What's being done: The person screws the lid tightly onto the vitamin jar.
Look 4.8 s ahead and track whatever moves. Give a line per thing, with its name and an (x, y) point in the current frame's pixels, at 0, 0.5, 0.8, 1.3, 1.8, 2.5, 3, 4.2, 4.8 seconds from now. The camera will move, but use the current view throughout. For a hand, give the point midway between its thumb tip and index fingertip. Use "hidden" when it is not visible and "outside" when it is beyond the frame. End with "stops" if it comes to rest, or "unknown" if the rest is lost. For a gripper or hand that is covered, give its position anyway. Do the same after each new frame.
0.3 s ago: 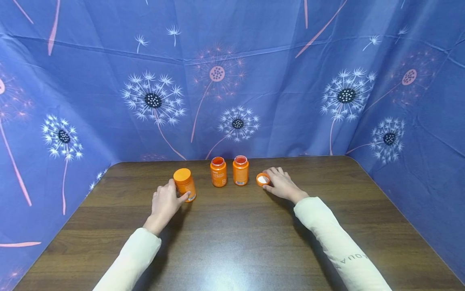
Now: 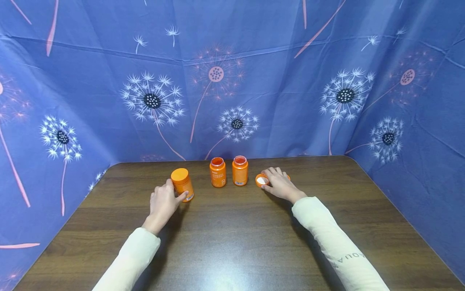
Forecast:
orange vitamin jar: (218, 172) (218, 172) (218, 172) (218, 172) (218, 172) (218, 172) (218, 172) (219, 177) (224, 184)
left hand: (183, 192) (181, 188) (181, 179) (189, 171) (205, 169) (215, 167) (219, 164) (222, 171) (227, 178)

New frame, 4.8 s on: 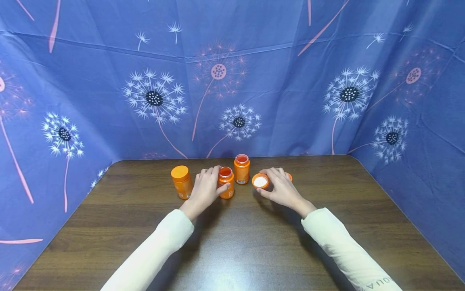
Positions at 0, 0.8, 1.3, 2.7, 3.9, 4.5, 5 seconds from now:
orange vitamin jar: (226, 183) (233, 194) (235, 198) (236, 201) stops
orange lid with white liner: (260, 181) (256, 183) (253, 185) (252, 186) (245, 185) (241, 187) (239, 188)
left hand: (229, 177) (237, 189) (239, 193) (239, 200) stops
right hand: (263, 183) (259, 185) (257, 187) (255, 189) (250, 187) (245, 190) (243, 192)

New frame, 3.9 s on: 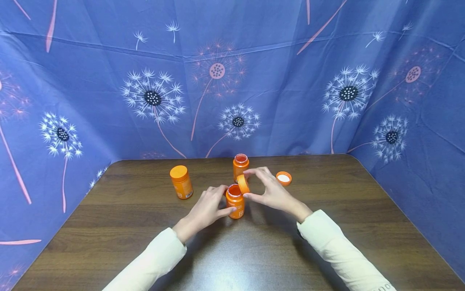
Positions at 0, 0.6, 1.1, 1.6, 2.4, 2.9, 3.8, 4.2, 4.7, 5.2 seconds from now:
orange lid with white liner: (243, 185) (240, 187) (237, 188) stops
right hand: (249, 187) (244, 190) (242, 192) (240, 193) (239, 194) (243, 190) stops

